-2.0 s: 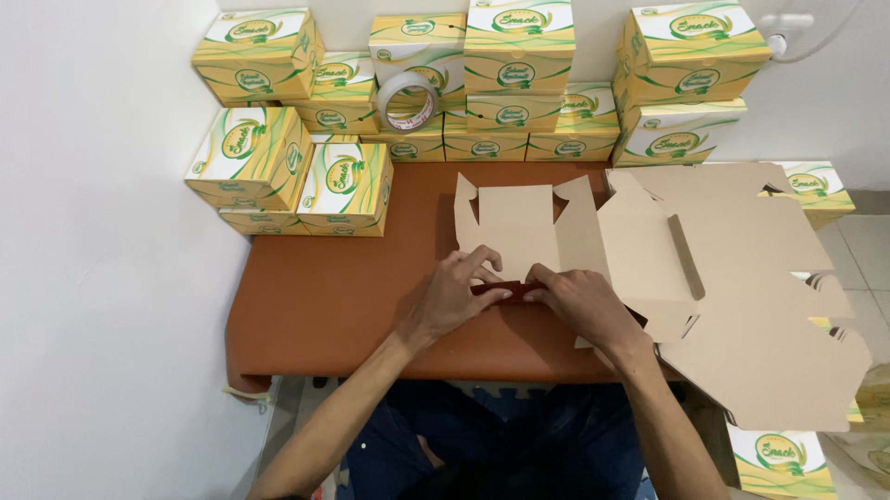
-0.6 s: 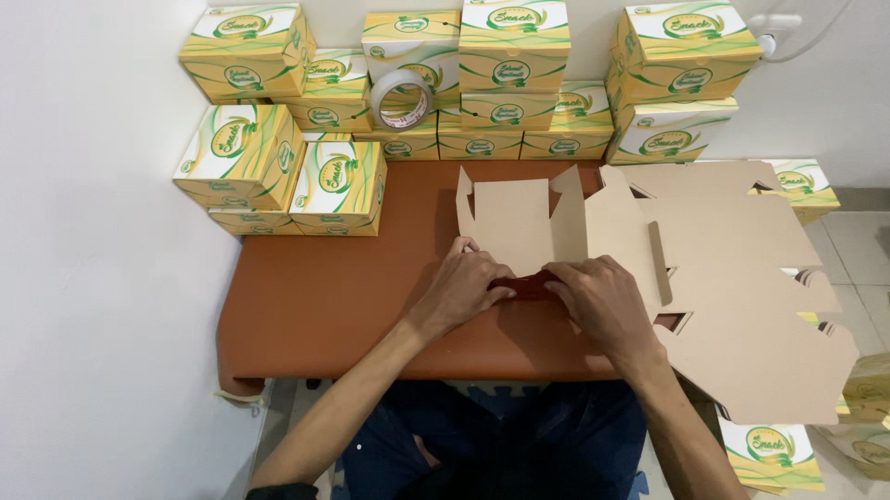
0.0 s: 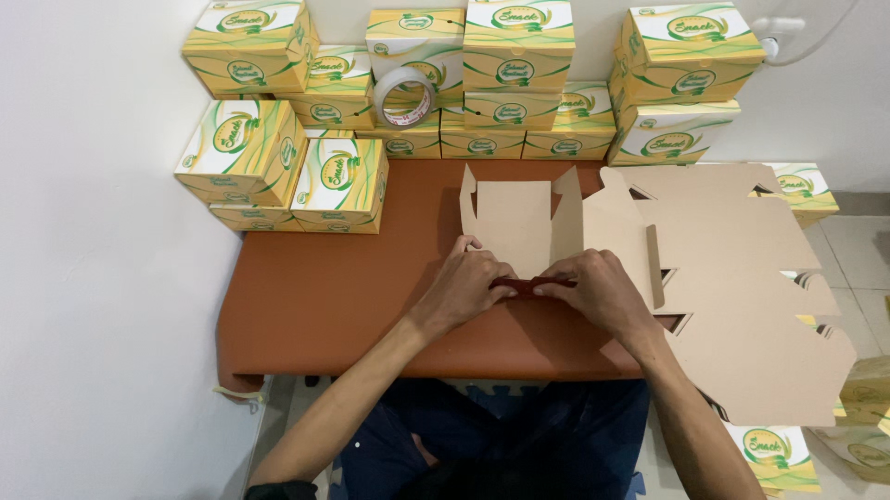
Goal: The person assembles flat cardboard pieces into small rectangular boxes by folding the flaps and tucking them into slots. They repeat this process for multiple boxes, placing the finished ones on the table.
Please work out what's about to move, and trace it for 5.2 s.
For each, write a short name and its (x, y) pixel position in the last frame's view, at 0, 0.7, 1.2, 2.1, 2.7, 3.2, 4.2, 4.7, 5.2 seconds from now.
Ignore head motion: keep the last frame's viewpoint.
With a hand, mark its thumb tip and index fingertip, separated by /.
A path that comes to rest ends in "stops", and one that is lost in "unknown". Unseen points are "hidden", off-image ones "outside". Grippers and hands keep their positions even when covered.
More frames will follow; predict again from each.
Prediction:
left hand: (511, 291)/(509, 285) (512, 293)/(521, 275) (512, 296)/(524, 269) (511, 293)/(518, 267) (511, 295)/(522, 263) (512, 294)/(521, 261) (513, 293)/(512, 278) (512, 292)/(516, 275) (515, 292)/(521, 267)
right hand: (538, 290)/(536, 282) (543, 285)/(546, 278) (535, 286)/(531, 279) (536, 288)/(528, 277) (539, 280)/(536, 277) (534, 292)/(533, 281) (545, 286)/(556, 295) (547, 283)/(554, 291) (537, 286)/(536, 286)

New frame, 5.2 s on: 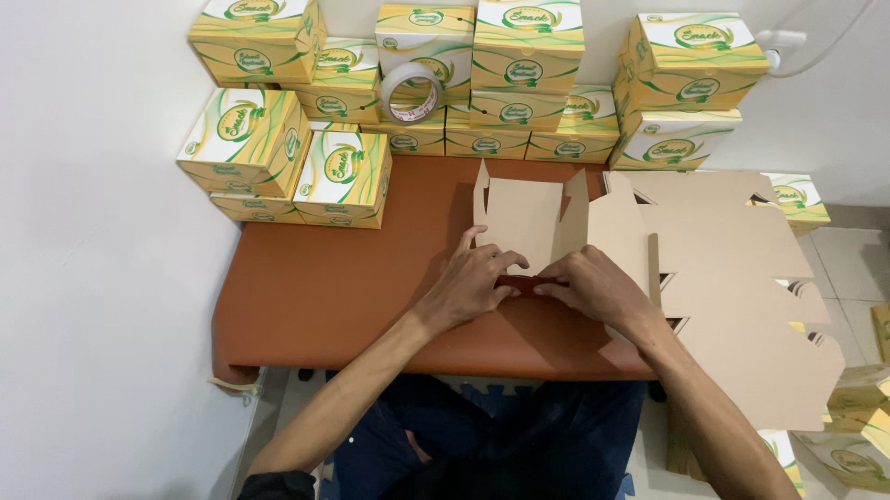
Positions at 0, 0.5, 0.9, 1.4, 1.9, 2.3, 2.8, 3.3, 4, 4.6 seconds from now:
left hand: (515, 291)/(522, 267) (515, 293)/(523, 269) (513, 295)/(525, 262) (514, 295)/(524, 263) (515, 295)/(520, 270) (515, 298)/(525, 263) (517, 297)/(526, 266) (522, 292)/(515, 288) stops
right hand: (538, 285)/(537, 285) (536, 288)/(523, 277) (535, 280)/(528, 284) (536, 285)/(529, 278) (535, 292)/(529, 282) (546, 275)/(537, 274) (545, 280)/(551, 274) (556, 290)/(549, 287) (545, 288)/(543, 279) (546, 296)/(547, 290)

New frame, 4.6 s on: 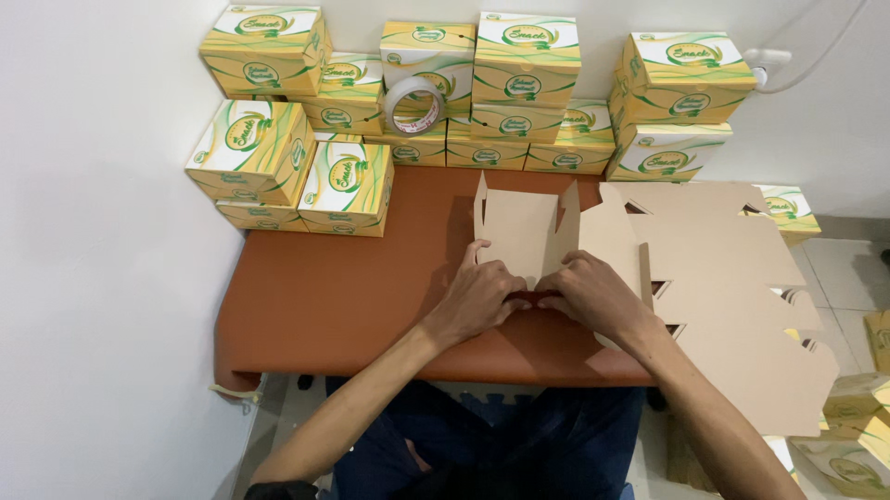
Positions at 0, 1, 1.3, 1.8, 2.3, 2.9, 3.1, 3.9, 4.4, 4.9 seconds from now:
brown and red cardboard box: (537, 246) (517, 261) (520, 262) (522, 269) (528, 263) (515, 249) stops
left hand: (518, 301)/(521, 292) (501, 316)/(487, 310) (491, 326)/(494, 315) (482, 317)/(484, 309) (483, 314)/(493, 311) (518, 289)/(520, 284) (508, 296)/(524, 280) (515, 301)/(537, 258) (515, 301)/(533, 259) (511, 301)/(526, 274)
right hand: (545, 303)/(547, 297) (525, 329)/(522, 289) (535, 323)/(532, 298) (553, 322)/(543, 315) (529, 353)/(511, 344) (556, 307)/(566, 297) (561, 302)/(573, 296) (550, 298)/(557, 280) (538, 301)/(551, 293) (528, 307)/(541, 292)

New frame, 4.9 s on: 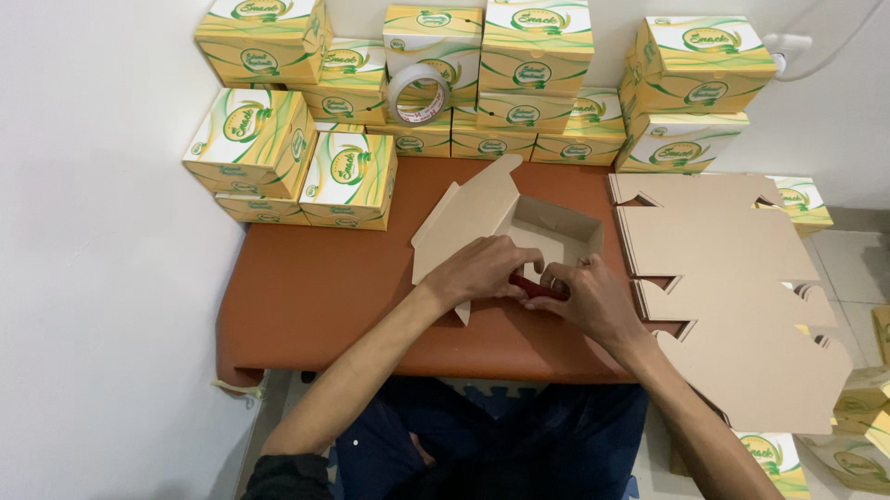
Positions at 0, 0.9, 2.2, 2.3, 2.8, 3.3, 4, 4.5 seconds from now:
left hand: (520, 298)/(535, 271) (536, 295)/(541, 286) (486, 309)/(512, 301) (517, 298)/(520, 290) (522, 271)/(516, 258) (520, 275)/(529, 250) (532, 287)/(525, 274) (532, 278)/(519, 273)
right hand: (536, 304)/(550, 288) (561, 298)/(560, 285) (544, 277)/(549, 276) (545, 279)/(550, 275) stops

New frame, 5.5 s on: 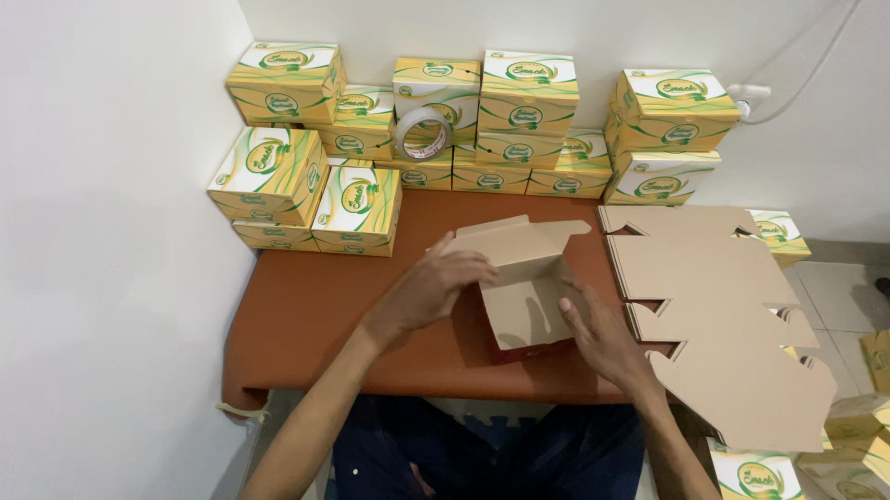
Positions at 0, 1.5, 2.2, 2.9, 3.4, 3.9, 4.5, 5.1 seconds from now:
left hand: (466, 281)/(499, 279) (467, 260)/(478, 246) (465, 299)/(473, 253) (466, 313)/(478, 264) (475, 303)/(482, 271) (471, 312)/(478, 277) (472, 316)/(479, 279) (503, 287)/(486, 248)
right hand: (558, 297)/(561, 279) (574, 287)/(593, 225) (569, 304)/(574, 253) (572, 330)/(560, 275) (567, 322)/(561, 279) (562, 322)/(561, 279) (558, 320)/(554, 281) (551, 281)/(555, 253)

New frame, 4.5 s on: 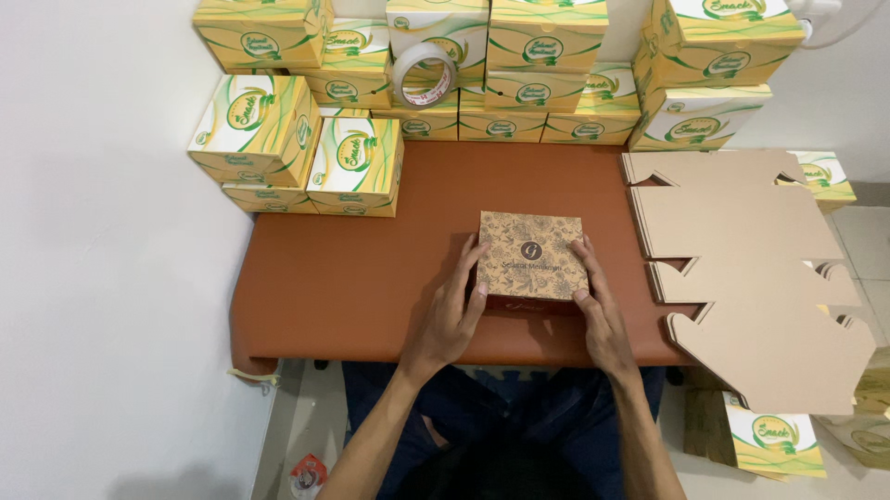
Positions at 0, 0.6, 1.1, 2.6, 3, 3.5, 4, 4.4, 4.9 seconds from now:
brown and red cardboard box: (531, 260) (531, 255) (532, 256) (426, 289) (296, 282) (249, 252) (250, 243) (261, 241) (261, 241)
left hand: (483, 287)/(491, 245) (517, 254)/(498, 210) (516, 257)/(497, 210) (431, 349)/(389, 285) (320, 323)/(259, 294) (295, 286)/(226, 264) (287, 282)/(233, 253) (345, 268)/(315, 241) (660, 230)/(641, 238)
right hand: (578, 288)/(574, 244) (570, 245)/(575, 212) (569, 244)/(578, 207) (467, 276)/(460, 239) (323, 254)/(341, 234) (264, 257)/(284, 221) (264, 251)/(292, 221) (453, 264)/(450, 242) (861, 238)/(881, 238)

